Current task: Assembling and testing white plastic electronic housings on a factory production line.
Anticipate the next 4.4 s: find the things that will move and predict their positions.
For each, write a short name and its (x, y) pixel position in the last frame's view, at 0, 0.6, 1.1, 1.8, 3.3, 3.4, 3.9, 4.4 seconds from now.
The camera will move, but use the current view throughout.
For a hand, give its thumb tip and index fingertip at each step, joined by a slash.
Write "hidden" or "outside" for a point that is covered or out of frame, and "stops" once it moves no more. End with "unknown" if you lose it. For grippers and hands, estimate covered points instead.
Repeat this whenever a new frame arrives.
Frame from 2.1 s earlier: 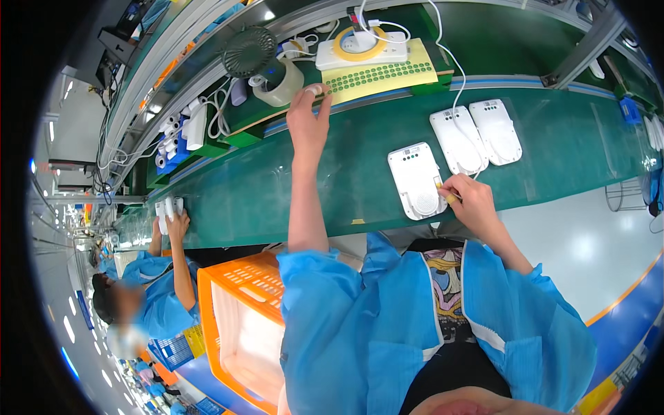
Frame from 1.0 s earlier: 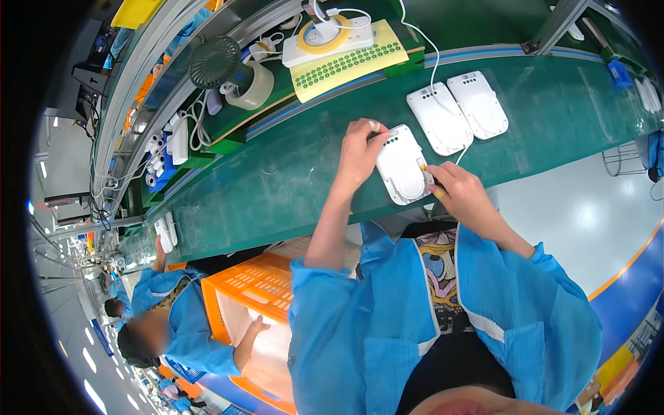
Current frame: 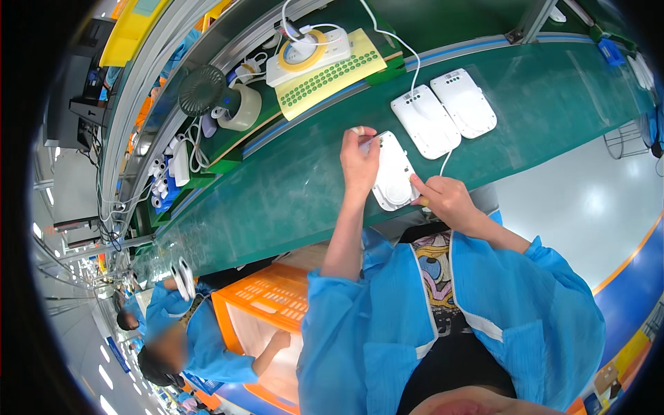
white plastic housing: (392, 171) (376, 165) (363, 182) stops
white plastic housing: (425, 122) (426, 128) (407, 148) (407, 149) (406, 149) (404, 148) (378, 149) (378, 149)
white plastic housing: (464, 103) (464, 103) (464, 103) (464, 103) (464, 103) (464, 103) (462, 102) (433, 130)
white charging cable: (416, 57) (410, 48) (410, 51) (408, 48) (411, 51) (409, 52) (433, 44) (414, 52)
left hand: (374, 139)/(370, 132) (444, 166)/(429, 134) (424, 185)/(413, 153) (295, 108)/(290, 99) (390, 118)/(386, 111) (388, 118)/(383, 108) (474, 143)/(462, 108) (445, 169)/(438, 140)
right hand: (417, 203)/(411, 178) (469, 139)/(471, 137) (437, 156)/(444, 156) (432, 150)/(439, 151) (430, 183)/(426, 148) (429, 182)/(426, 152) (513, 105)/(515, 100) (461, 139)/(469, 140)

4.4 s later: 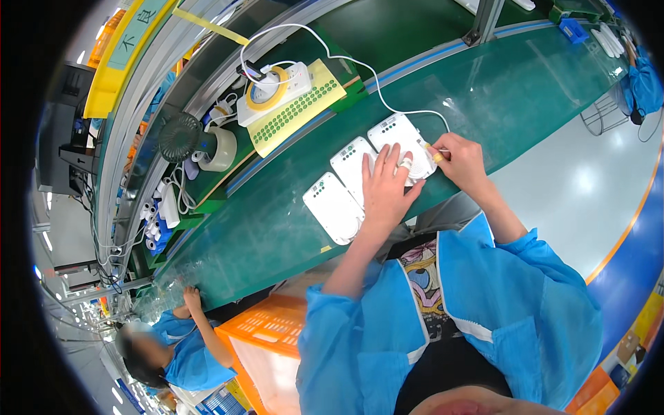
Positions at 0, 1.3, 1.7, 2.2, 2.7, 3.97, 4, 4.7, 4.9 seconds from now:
white plastic housing: (333, 207) (333, 207) (333, 207) (333, 207) (333, 207) (266, 224) (265, 223) (227, 248) (215, 250)
white plastic housing: (354, 168) (354, 168) (354, 168) (354, 168) (354, 168) (326, 180) (326, 180) (283, 204) (252, 221)
white plastic housing: (403, 146) (387, 157) (387, 157) (388, 161) (385, 159) (369, 164) (369, 164) (327, 187) (285, 207)
left hand: (420, 182)/(408, 156) (270, 139)/(267, 132) (291, 138)/(288, 136) (365, 132)/(363, 131) (364, 130)/(362, 130) (367, 176)/(328, 154) (368, 174)/(331, 153) (356, 190)/(336, 164) (305, 213)/(291, 189)
right hand: (431, 151)/(439, 151) (410, 155)/(418, 155) (409, 156)/(416, 154) (406, 159)/(412, 157) (405, 158)/(411, 157) (400, 193)/(391, 155) (399, 193)/(390, 155) (411, 171)/(403, 158) (417, 166)/(409, 159)

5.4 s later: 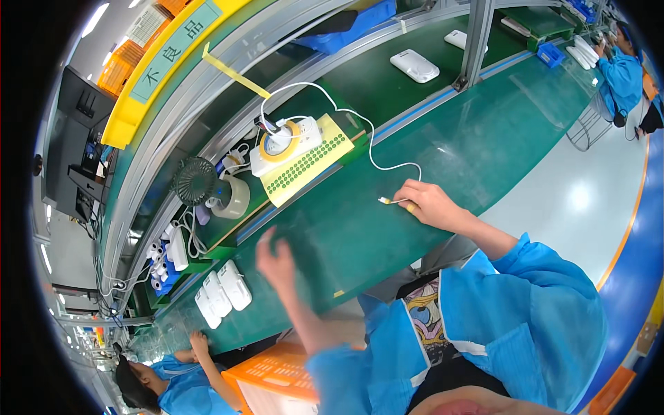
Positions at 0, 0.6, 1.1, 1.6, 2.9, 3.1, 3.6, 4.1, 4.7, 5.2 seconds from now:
white plastic housing: (415, 65) (415, 65) (402, 77) (416, 170) (416, 170) (416, 170) (387, 200) (364, 224) stops
white plastic housing: (460, 40) (460, 40) (460, 40) (460, 40) (402, 87) (432, 128) (401, 174) (394, 203) stops
left hand: (283, 245)/(274, 229) (347, 173)/(361, 178) (342, 170)/(358, 172) (342, 174)/(357, 177) (361, 171)/(374, 176) (366, 168)/(377, 173) (369, 175)/(373, 178) (348, 176)/(351, 180) (351, 178)/(351, 181) (352, 181)/(353, 181)
right hand: (402, 205)/(398, 200) (414, 111)/(416, 85) (407, 96)/(411, 67) (426, 130)/(429, 94) (410, 100)/(423, 71) (434, 124)/(443, 92) (423, 182)/(422, 148) (393, 139)/(392, 133) (388, 170)/(386, 166) (387, 168)/(385, 165)

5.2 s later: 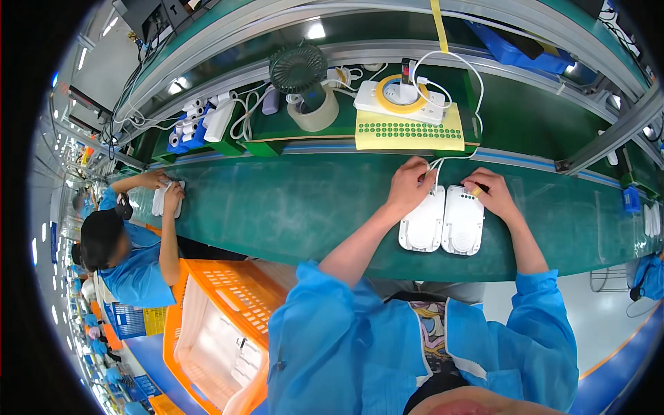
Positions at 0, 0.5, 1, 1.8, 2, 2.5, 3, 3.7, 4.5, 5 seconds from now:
white charging cable: (480, 133) (483, 129) (483, 131) (476, 149) (480, 147) (479, 152) (480, 145) (479, 134) (480, 118) (482, 121)
left hand: (431, 174)/(430, 174) (434, 172)/(434, 171) (434, 173)/(435, 174) (430, 170)/(433, 166) (440, 181)/(445, 177) (450, 201)/(451, 186) (456, 204)/(460, 194) (453, 205)/(449, 201) (461, 201)/(457, 197) (470, 203)/(461, 190)
right hand: (466, 186)/(465, 182) (469, 184)/(467, 181) (471, 185)/(469, 184) (478, 170)/(470, 174) (462, 177)/(459, 166) (449, 183)/(439, 183) (451, 200)/(442, 185) (452, 201)/(451, 186) (459, 193)/(464, 179) (468, 184)/(469, 172)

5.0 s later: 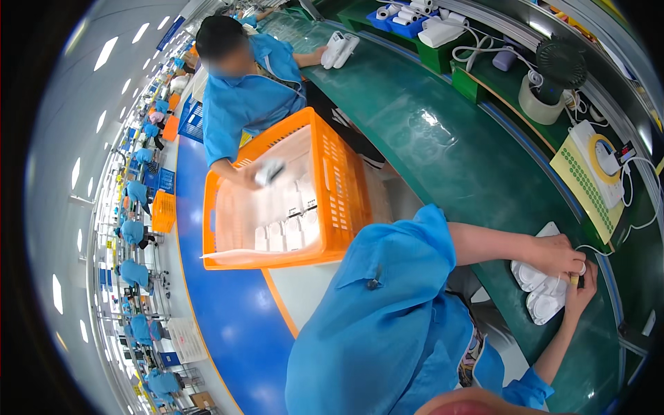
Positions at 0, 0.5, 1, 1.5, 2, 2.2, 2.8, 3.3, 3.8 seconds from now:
white plastic housing: hidden hidden hidden hidden hidden hidden hidden (646, 312) (593, 376)
white charging cable: (624, 238) (624, 238) (620, 247) (608, 249) (611, 245) (607, 241) (601, 242) (610, 248) (608, 244)
left hand: (566, 284)/(570, 269) (565, 282)/(569, 269) (577, 238)/(577, 235) (570, 198)/(571, 202) (571, 191)/(572, 192) (566, 189)/(566, 193) (558, 201)/(558, 202) (564, 212)/(565, 213) (559, 214)/(561, 213)
right hand: (574, 269)/(581, 261) (574, 269)/(580, 260) (591, 268)/(585, 263) (595, 263)/(582, 257) (604, 259)/(592, 250) (598, 264)/(589, 254) (629, 342)/(631, 347) (638, 311)/(646, 320) (576, 378)/(588, 390)

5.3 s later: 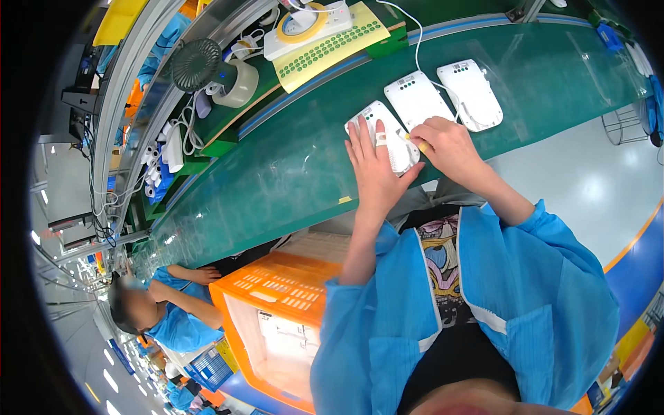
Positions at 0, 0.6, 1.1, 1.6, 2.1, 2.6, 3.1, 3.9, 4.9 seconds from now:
white plastic housing: (383, 138) (382, 140) (384, 142) (384, 142) (384, 142) (385, 143) (383, 142) (358, 150) (358, 150)
white plastic housing: (418, 103) (418, 103) (418, 103) (418, 103) (418, 103) (418, 103) (418, 103) (405, 124) (400, 128)
white charging cable: (420, 29) (422, 30) (419, 26) (418, 24) (417, 28) (420, 28) (426, 30) (416, 21) (410, 18)
left hand: (418, 164)/(378, 123) (419, 165)/(383, 127) (335, 107)/(328, 99) (303, 73)/(296, 66) (303, 79)/(297, 77) (362, 118)/(359, 115) (362, 114)/(354, 100) (428, 160)/(415, 123) (306, 71)/(302, 64)
right hand: (416, 142)/(416, 137) (412, 142)/(416, 141) (415, 142)/(418, 139) (428, 147)/(421, 140) (428, 151)/(414, 141) (413, 173)/(407, 139) (412, 173)/(405, 146) (437, 128)/(443, 127) (426, 128)/(433, 127)

